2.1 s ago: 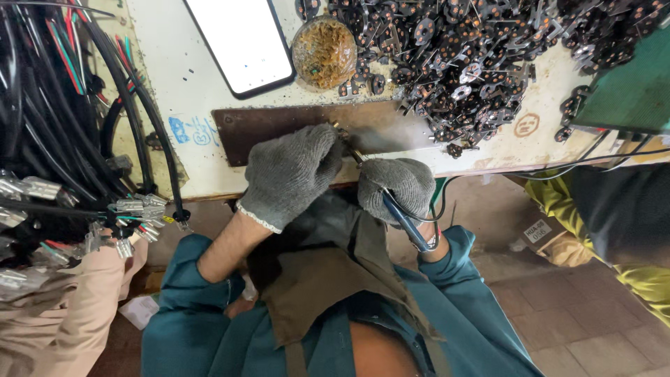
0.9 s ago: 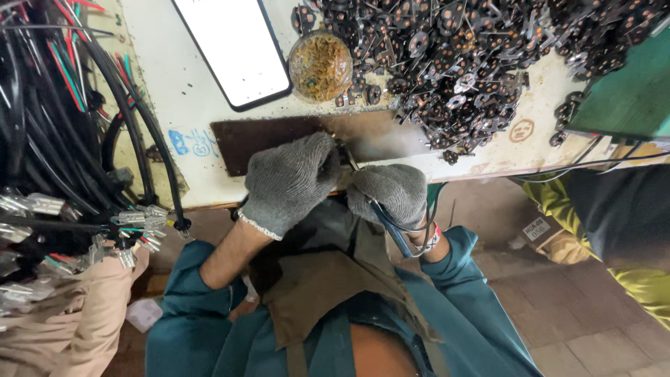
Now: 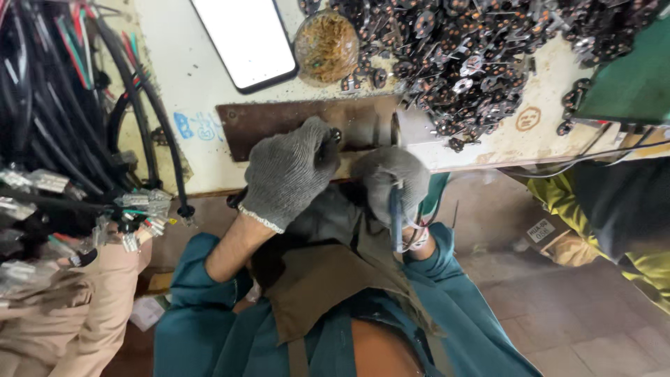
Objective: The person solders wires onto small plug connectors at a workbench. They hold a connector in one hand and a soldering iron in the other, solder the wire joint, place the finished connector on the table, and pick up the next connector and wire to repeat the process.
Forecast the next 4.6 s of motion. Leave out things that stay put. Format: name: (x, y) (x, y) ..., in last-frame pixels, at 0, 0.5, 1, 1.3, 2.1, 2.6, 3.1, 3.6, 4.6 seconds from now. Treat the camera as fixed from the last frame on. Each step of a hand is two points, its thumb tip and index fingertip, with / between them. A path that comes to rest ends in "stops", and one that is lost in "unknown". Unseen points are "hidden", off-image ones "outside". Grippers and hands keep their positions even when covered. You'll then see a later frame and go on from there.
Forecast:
blue-handled soldering iron: (397, 191) (392, 190) (394, 195) (404, 180) (407, 175) (378, 186) (384, 178) (386, 173) (389, 199)
round black connector with wires: (334, 135) (336, 130) (337, 147) (336, 143) (286, 23) (333, 144) (340, 137) (342, 137) (345, 146)
left hand: (332, 144)/(324, 140) (335, 143)/(326, 139) (331, 174)/(328, 160) (332, 173)/(331, 163) (319, 58)/(310, 58) (337, 184)/(332, 172) (335, 156)/(331, 141) (336, 150)/(330, 136) (337, 153)/(339, 141)
right hand: (363, 174)/(365, 160) (348, 176)/(349, 167) (351, 171)/(359, 168) (351, 175)/(359, 160) (368, 148)/(373, 137) (355, 166)/(356, 151) (344, 159)/(356, 146) (346, 155)/(356, 139) (373, 171)/(374, 172)

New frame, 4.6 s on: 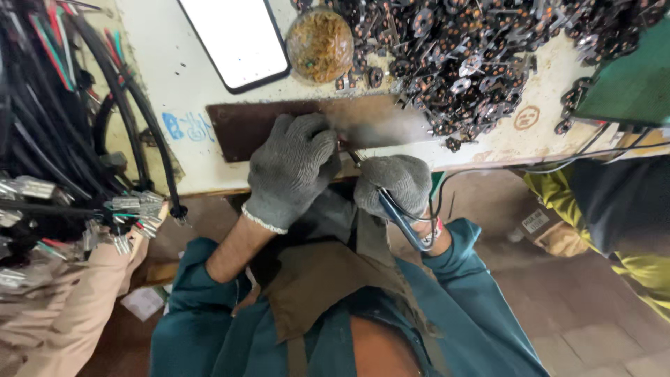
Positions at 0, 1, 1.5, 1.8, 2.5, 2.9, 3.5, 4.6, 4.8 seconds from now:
blue-handled soldering iron: (385, 197) (380, 196) (377, 193) (430, 215) (412, 167) (373, 173) (420, 184) (414, 154) (411, 155)
round black connector with wires: (340, 143) (340, 135) (340, 132) (327, 137) (315, 127) (317, 130) (314, 128) hidden hidden
small round black connector: (374, 76) (374, 76) (374, 76) (374, 76) (357, 125) (356, 123) stops
left hand: (332, 150)/(334, 138) (334, 154)/(330, 138) (334, 157)/(329, 138) (319, 144)/(317, 137) (312, 141)/(304, 138) (312, 140)/(306, 134) (308, 142)/(301, 139) (358, 153)/(370, 102) (238, 149)/(212, 122)
right hand: (369, 168)/(370, 170) (364, 176)/(363, 167) (356, 178)/(360, 168) (378, 166)/(388, 153) (376, 132)/(403, 123) (359, 149)/(367, 133) (390, 157)/(396, 153) (388, 135)/(410, 125) (377, 131)/(397, 128)

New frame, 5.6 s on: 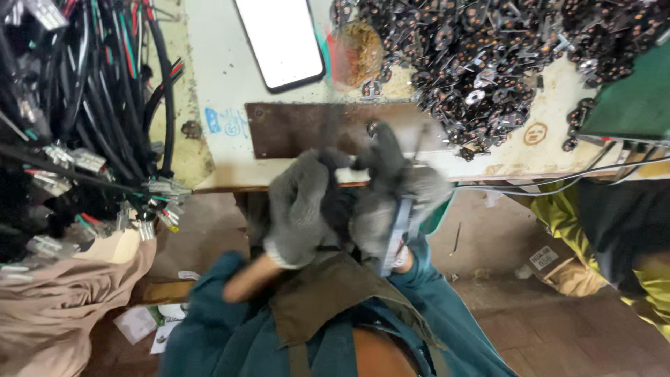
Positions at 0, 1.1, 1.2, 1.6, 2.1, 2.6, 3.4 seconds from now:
blue-handled soldering iron: (406, 204) (405, 192) (405, 204) (412, 193) (394, 194) (421, 189) (410, 178)
black cable with coloured wire ends: (331, 131) (336, 172) (338, 174) (343, 174) (345, 172) (359, 179) (343, 134)
left hand: (329, 160)/(347, 157) (337, 178)/(333, 166) (338, 179)/(335, 166) (336, 180)/(340, 172) (344, 176)/(345, 171) (354, 185)/(354, 178) (338, 134)/(327, 136)
right hand: (377, 177)/(388, 163) (349, 183)/(361, 171) (348, 186)/(357, 175) (358, 183)/(369, 168) (351, 190)/(363, 171) (368, 183)/(378, 175) (375, 153)/(402, 147)

